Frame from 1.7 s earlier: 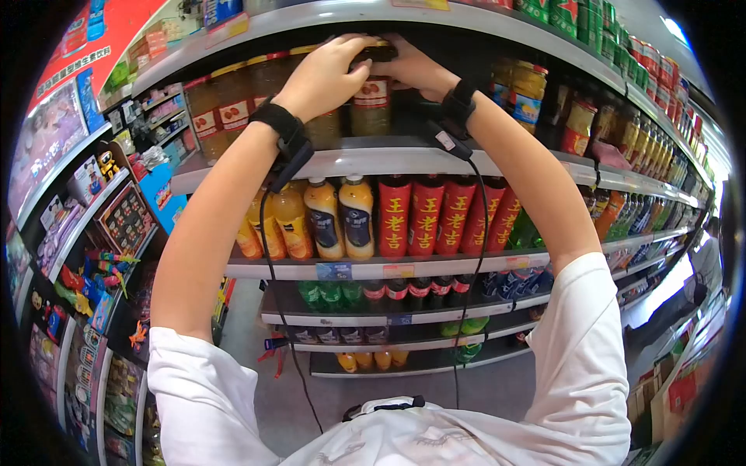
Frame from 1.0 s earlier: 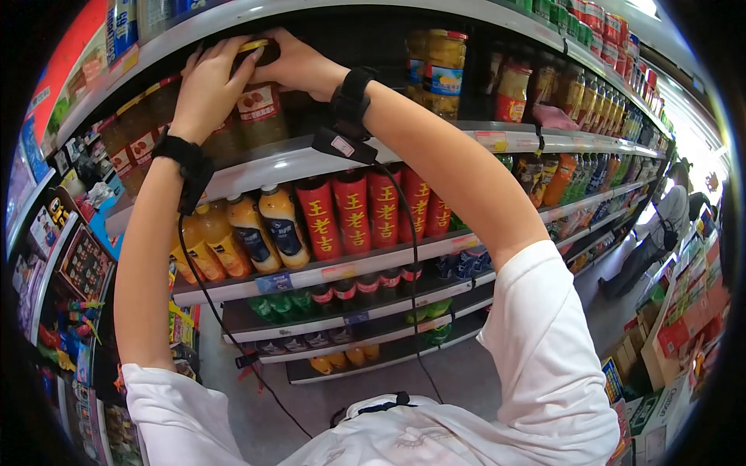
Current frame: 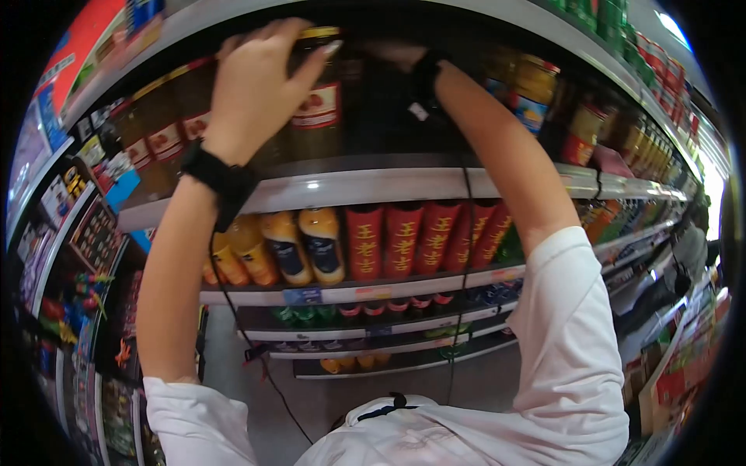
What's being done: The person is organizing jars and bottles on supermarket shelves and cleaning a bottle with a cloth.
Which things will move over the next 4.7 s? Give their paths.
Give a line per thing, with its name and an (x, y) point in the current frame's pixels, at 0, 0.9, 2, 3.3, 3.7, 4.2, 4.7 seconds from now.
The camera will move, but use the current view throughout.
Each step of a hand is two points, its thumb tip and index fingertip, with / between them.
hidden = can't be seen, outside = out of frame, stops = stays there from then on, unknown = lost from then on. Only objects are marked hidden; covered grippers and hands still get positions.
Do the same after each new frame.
red date jar with red lid: (136, 149) (136, 149) (137, 158) (155, 140) (154, 140) (153, 141) (162, 138)
red date jar with yellow lid: (164, 137) (164, 137) (164, 137) (176, 130) (178, 131) (181, 130) (196, 124)
red date jar with yellow and red lid: (198, 114) (198, 114) (198, 114) (226, 116) (229, 115) (231, 114) (247, 110)
red date jar with yellow lid: (264, 147) (264, 147) (264, 147) (277, 104) (280, 103) (284, 101) (303, 99)
red date jar with yellow lid: (316, 99) (313, 102) (322, 95) (331, 97) (337, 96) (341, 94) (362, 93)
left hand: (323, 49)/(306, 26) (325, 51)/(306, 26) (118, 132)/(119, 113) (143, 133)/(164, 124) (143, 131)/(165, 123) (145, 128)/(167, 122) (153, 122)/(175, 117)
right hand: (341, 44)/(336, 31) (326, 60)/(324, 50) (345, 35)/(317, 48) (338, 72)/(311, 79) (341, 69)/(316, 73) (345, 67)/(319, 71) (366, 69)/(339, 71)

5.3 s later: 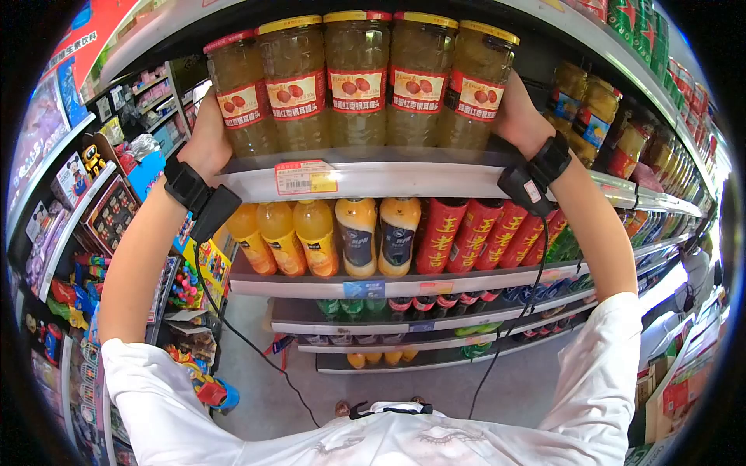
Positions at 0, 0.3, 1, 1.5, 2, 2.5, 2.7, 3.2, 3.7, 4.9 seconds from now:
left hand: (224, 82)/(252, 79) (214, 74)/(243, 69) (209, 33)/(238, 35) (209, 34)/(240, 33) (257, 40)/(259, 18) (299, 39)/(282, 20) (328, 33)/(312, 5) (468, 34)/(441, 15) (455, 27)/(437, 14) (388, 8)/(362, 2)
right hand: (487, 59)/(459, 59) (483, 37)/(459, 41) (475, 22)/(454, 24) (479, 29)/(461, 23) (502, 16)/(473, 15) (466, 78)/(478, 47) (470, 81)/(475, 50) (472, 94)/(481, 62) (488, 110)/(492, 78) (596, 132)/(608, 101)

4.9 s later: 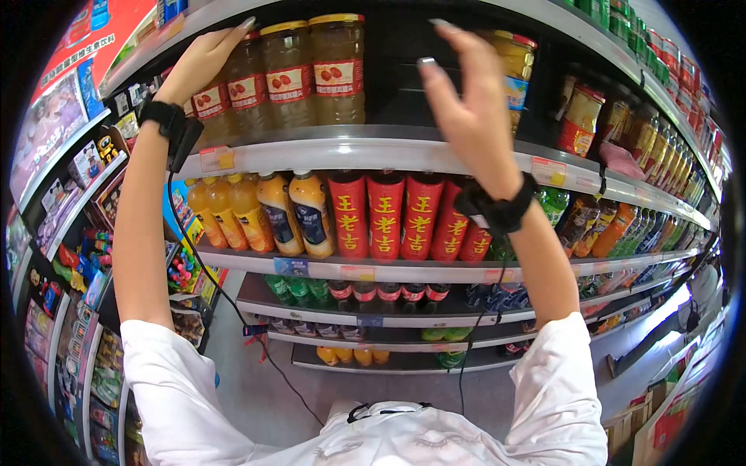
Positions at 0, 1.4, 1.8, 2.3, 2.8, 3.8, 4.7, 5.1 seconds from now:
yellow fruit jar with blue label: (513, 82) (428, 69) (429, 71) (455, 74) (460, 75) stops
yellow fruit jar with blue label: hidden (490, 77) (487, 78) (506, 86) (505, 95) stops
left hand: (243, 32)/(243, 29) (444, 96)/(411, 63) (448, 105)/(413, 67) (472, 113)/(434, 76) (478, 115)/(443, 71) (383, 319)/(387, 283) outside/(214, 463) (264, 440)/(254, 430)
right hand: (431, 70)/(443, 33) (484, 87)/(501, 46) (476, 71)/(480, 54) (503, 84)/(501, 71) (573, 73)/(566, 60) (579, 139)/(582, 123) (437, 398)/(442, 386) (443, 389)/(442, 385)

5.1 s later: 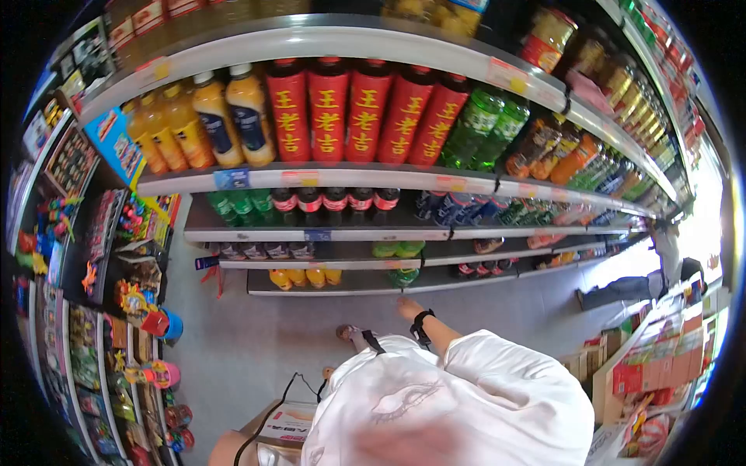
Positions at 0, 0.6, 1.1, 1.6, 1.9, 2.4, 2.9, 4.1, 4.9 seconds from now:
gray cleaning cloth: hidden hidden outside outside outside outside outside (298, 261) (311, 316)
left hand: (214, 375)/(203, 364) (215, 346)/(204, 337) (251, 389)/(253, 392) outside outside outside outside (287, 280)/(297, 245) (218, 207)/(207, 190)
right hand: (398, 307)/(397, 303) (428, 332)/(429, 335) (350, 317)/(362, 313) (296, 378)/(297, 374) (325, 448)/(321, 447) outside outside (311, 229)/(289, 235) (342, 305)/(313, 284)

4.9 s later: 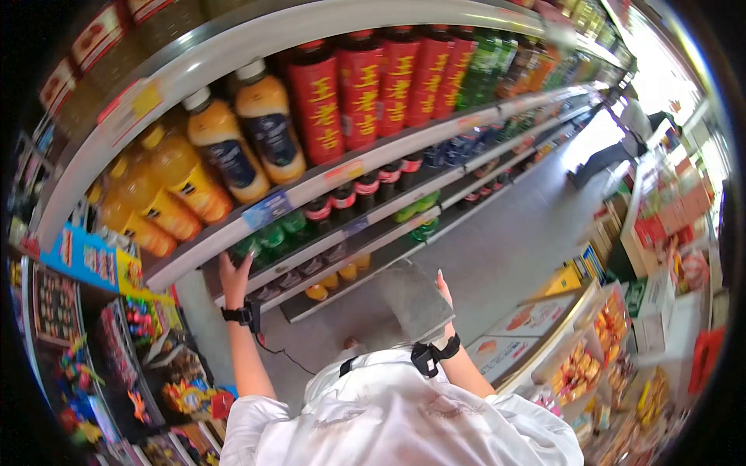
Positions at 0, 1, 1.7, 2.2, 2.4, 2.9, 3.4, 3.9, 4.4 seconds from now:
gray cleaning cloth: (414, 301) (430, 286) (390, 304) (378, 312) (388, 311) (401, 305) (397, 314) (402, 317) (391, 312)
green soda bottle with yellow cap: (244, 250) (224, 260) (238, 251) (236, 252) (238, 254) (246, 253) stops
left hand: (249, 253)/(225, 244) (232, 259)/(217, 255) (253, 252)/(233, 247) (251, 251)/(231, 248) (250, 259)/(232, 253) (375, 325)/(370, 314) (399, 319)/(402, 304) (406, 320)/(408, 309) (394, 319)/(397, 305)
right hand: (441, 272)/(406, 269) (454, 257)/(424, 260) (411, 274)/(381, 277) (394, 283)/(366, 287) (404, 283)/(376, 286) (416, 277)/(387, 280) (422, 305)/(412, 294) (548, 365)/(549, 372) (526, 331)/(528, 326)

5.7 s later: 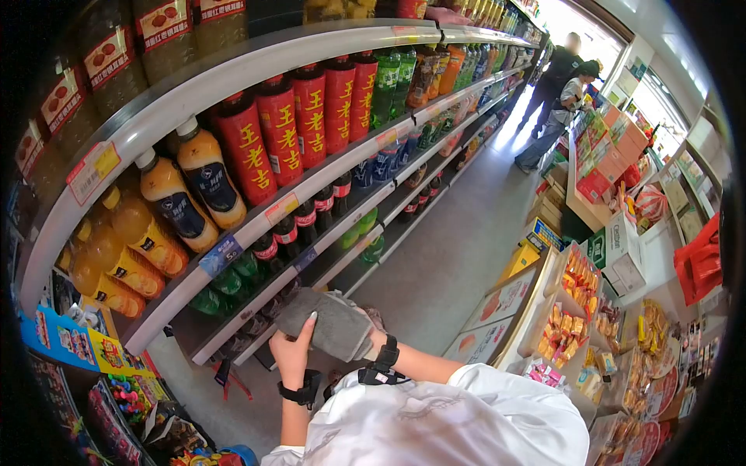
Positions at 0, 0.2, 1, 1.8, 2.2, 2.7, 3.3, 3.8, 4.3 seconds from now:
gray cleaning cloth: (325, 323) (322, 324) (332, 290) (337, 313) (337, 312) (334, 299) (321, 313) (299, 316) (285, 311)
green soda bottle with yellow cap: (209, 303) (209, 303) (210, 305) (204, 306) (193, 308) (214, 327) (254, 347) (256, 379) (274, 391)
left hand: (312, 321)/(302, 320) (308, 322)/(281, 311) (226, 310)/(191, 307) (217, 303)/(191, 303) (201, 303)/(177, 298) (205, 319)/(189, 315) (284, 362)/(252, 333) (307, 369)/(252, 348) (316, 361)/(251, 350)
right hand: (343, 305)/(323, 304) (340, 303)/(320, 304) (356, 267)/(325, 259) (347, 297)/(332, 296) (349, 296)/(328, 293) (347, 281)/(332, 281) (338, 293)/(320, 298) (293, 292)/(277, 300) (285, 288)/(274, 303)

